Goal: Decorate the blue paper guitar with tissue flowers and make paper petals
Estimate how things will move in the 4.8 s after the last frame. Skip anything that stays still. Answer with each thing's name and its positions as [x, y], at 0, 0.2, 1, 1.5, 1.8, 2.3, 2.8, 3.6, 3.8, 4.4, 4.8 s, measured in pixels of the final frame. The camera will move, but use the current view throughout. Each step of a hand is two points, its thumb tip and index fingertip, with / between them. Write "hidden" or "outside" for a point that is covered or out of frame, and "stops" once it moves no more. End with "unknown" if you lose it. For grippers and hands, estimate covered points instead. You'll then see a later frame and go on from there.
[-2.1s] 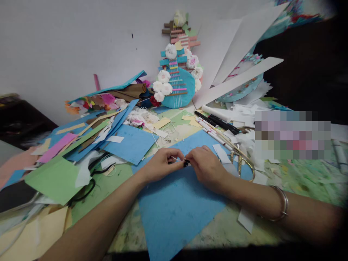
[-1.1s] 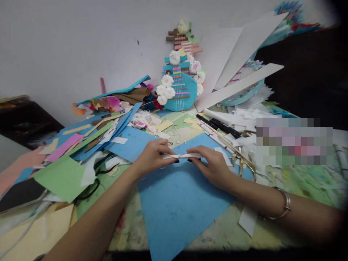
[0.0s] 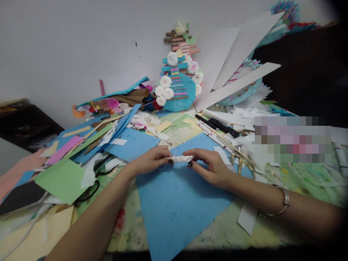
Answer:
folded white tissue paper: [182, 159] [178, 158] [187, 159] [189, 159] [189, 159] [189, 157] [189, 156] [182, 158] [181, 159] [180, 164] [176, 165]
white string: [163, 166] [165, 155] hidden hidden hidden hidden hidden hidden hidden [167, 164] [167, 167]
left hand: [173, 160]/[172, 166] [179, 169]/[178, 151] [184, 159]/[183, 159] [184, 161]/[183, 164] [187, 162]/[186, 159] [185, 161]/[187, 161] [184, 160]/[185, 164] [177, 162]/[174, 165] [177, 163]/[172, 166] [171, 167]/[175, 164] [167, 167]/[167, 166]
right hand: [192, 163]/[184, 156] [191, 162]/[184, 156] [190, 164]/[184, 161] [192, 161]/[187, 160] [192, 162]/[188, 159] [192, 162]/[193, 157] [191, 159]/[196, 161] [195, 157]/[190, 160] [191, 159]/[190, 157] [188, 164]/[184, 164] [189, 165]/[182, 165]

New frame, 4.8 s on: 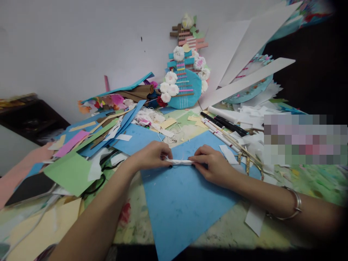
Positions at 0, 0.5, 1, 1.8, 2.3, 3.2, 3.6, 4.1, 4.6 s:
folded white tissue paper: [182, 162] [181, 163] [187, 175] [193, 165] [190, 166] [189, 167] [190, 168] [194, 171] [200, 169]
white string: [173, 164] [173, 163] [174, 162] [186, 163] [187, 161] [185, 162] [186, 162] [184, 163] [188, 161]
left hand: [172, 164]/[172, 162] [170, 160]/[174, 159] [177, 163]/[180, 158] [183, 155]/[177, 165] [187, 160]/[180, 162] [187, 164]/[184, 166] [187, 164]/[185, 167] [190, 167]/[188, 168] [196, 167]/[186, 167]
right hand: [195, 162]/[187, 162] [191, 165]/[189, 169] [188, 173]/[187, 172] [197, 161]/[197, 164] [193, 161]/[195, 164] [190, 162]/[191, 164] [191, 161]/[193, 163] [190, 160]/[194, 162] [194, 155]/[198, 159]

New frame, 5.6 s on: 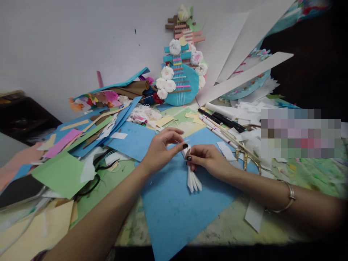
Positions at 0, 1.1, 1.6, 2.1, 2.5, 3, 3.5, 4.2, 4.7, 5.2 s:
folded white tissue paper: [191, 170] [189, 164] [193, 161] [196, 165] [197, 168] [196, 166] [195, 162] [196, 173] [197, 171] [185, 153]
white string: [186, 141] [187, 150] [188, 146] [189, 150] [189, 152] [188, 152] [188, 154] [192, 160] [192, 158] [185, 155]
left hand: [187, 143]/[183, 143] [185, 157]/[187, 159] [187, 159]/[186, 155] [187, 158]/[190, 155] [185, 156]/[190, 154] [188, 157]/[187, 153] [185, 159]/[184, 154] [182, 169]/[181, 165] [185, 170]/[181, 164] [188, 158]/[188, 159]
right hand: [186, 158]/[190, 160] [189, 155]/[191, 154] [193, 159]/[194, 155] [195, 157]/[192, 156] [196, 157]/[192, 159] [192, 154]/[191, 154] [194, 154]/[193, 153] [199, 161]/[196, 154] [195, 158]/[194, 152] [194, 159]/[192, 153]

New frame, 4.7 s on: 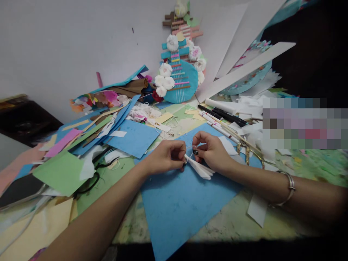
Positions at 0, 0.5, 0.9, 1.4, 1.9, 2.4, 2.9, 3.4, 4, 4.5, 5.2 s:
folded white tissue paper: [197, 166] [183, 147] [185, 143] [185, 141] [183, 139] [181, 139] [181, 144] [180, 142] [164, 130] [167, 129] [169, 132]
white string: [191, 152] [183, 149] [187, 143] [184, 144] [183, 145] [180, 148] [189, 139] [182, 140] [151, 124] [147, 129] [151, 136]
gold-handled scissors: [243, 145] [243, 145] [243, 145] [243, 145] [243, 145] [243, 145] [243, 145] [236, 147] [229, 148] [234, 147] [246, 124]
left hand: [184, 165]/[180, 159] [186, 152]/[187, 154] [188, 154]/[186, 147] [181, 137]/[183, 138] [182, 142]/[179, 135] [180, 139]/[176, 137] [182, 151]/[178, 150] [187, 142]/[193, 145] [161, 121]/[156, 106] [176, 147]/[165, 105] [172, 128]/[178, 129]
right hand: [194, 153]/[193, 147] [193, 153]/[191, 147] [195, 138]/[198, 126] [194, 143]/[191, 138] [193, 144]/[188, 141] [194, 143]/[187, 143] [200, 141]/[190, 141] [211, 132]/[198, 118] [233, 146]/[238, 149] [234, 152]/[241, 153] [257, 137]/[247, 123]

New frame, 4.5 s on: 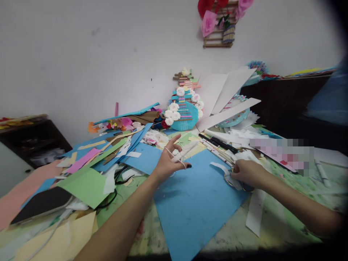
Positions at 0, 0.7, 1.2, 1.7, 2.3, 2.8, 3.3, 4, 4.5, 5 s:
folded white tissue paper: [184, 152] [183, 155] [193, 162] [196, 165] [195, 169] [195, 169] [195, 168] [197, 165] stops
white string: [170, 152] [171, 157] [179, 163] [182, 164] stops
gold-handled scissors: [231, 170] [237, 152] [239, 147] [230, 144] [227, 162] [224, 168] [223, 168] [225, 165] [222, 166] [222, 167]
left hand: [191, 165]/[182, 136] [186, 152]/[190, 153] [195, 160]/[196, 160] [199, 163]/[200, 162] [199, 163]/[198, 164] [198, 164]/[198, 163] [198, 163]/[197, 161] [199, 163]/[198, 162] [199, 163]/[196, 160] [199, 164]/[195, 160]
right hand: [231, 174]/[236, 175] [246, 162]/[237, 151] [245, 154]/[238, 144] [240, 156]/[230, 139] [227, 172]/[224, 157] [226, 178]/[222, 163] [225, 179]/[218, 164] [228, 175]/[221, 162] stops

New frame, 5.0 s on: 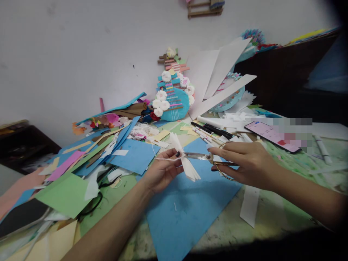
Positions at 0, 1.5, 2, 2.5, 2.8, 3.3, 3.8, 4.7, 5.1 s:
folded white tissue paper: [183, 158] [193, 166] [197, 170] [197, 171] [194, 171] [196, 172] [195, 172] [195, 172] [187, 164]
white string: [166, 159] [171, 164] [171, 168] [166, 175] [167, 175] [167, 180] [166, 182] [155, 163] [155, 163]
left hand: [184, 158]/[180, 152] [197, 174]/[192, 165] [191, 172]/[194, 172] [194, 172]/[195, 170] [192, 170]/[195, 172] [193, 171]/[192, 174] [192, 169]/[192, 172] [196, 168]/[203, 166] [188, 162]/[189, 159]
right hand: [216, 165]/[209, 153] [203, 176]/[198, 165] [206, 169]/[199, 170] [202, 172]/[197, 171] [198, 169]/[195, 172] [200, 171]/[201, 175] [197, 169]/[201, 175] [203, 169]/[193, 164] [222, 149]/[205, 143]

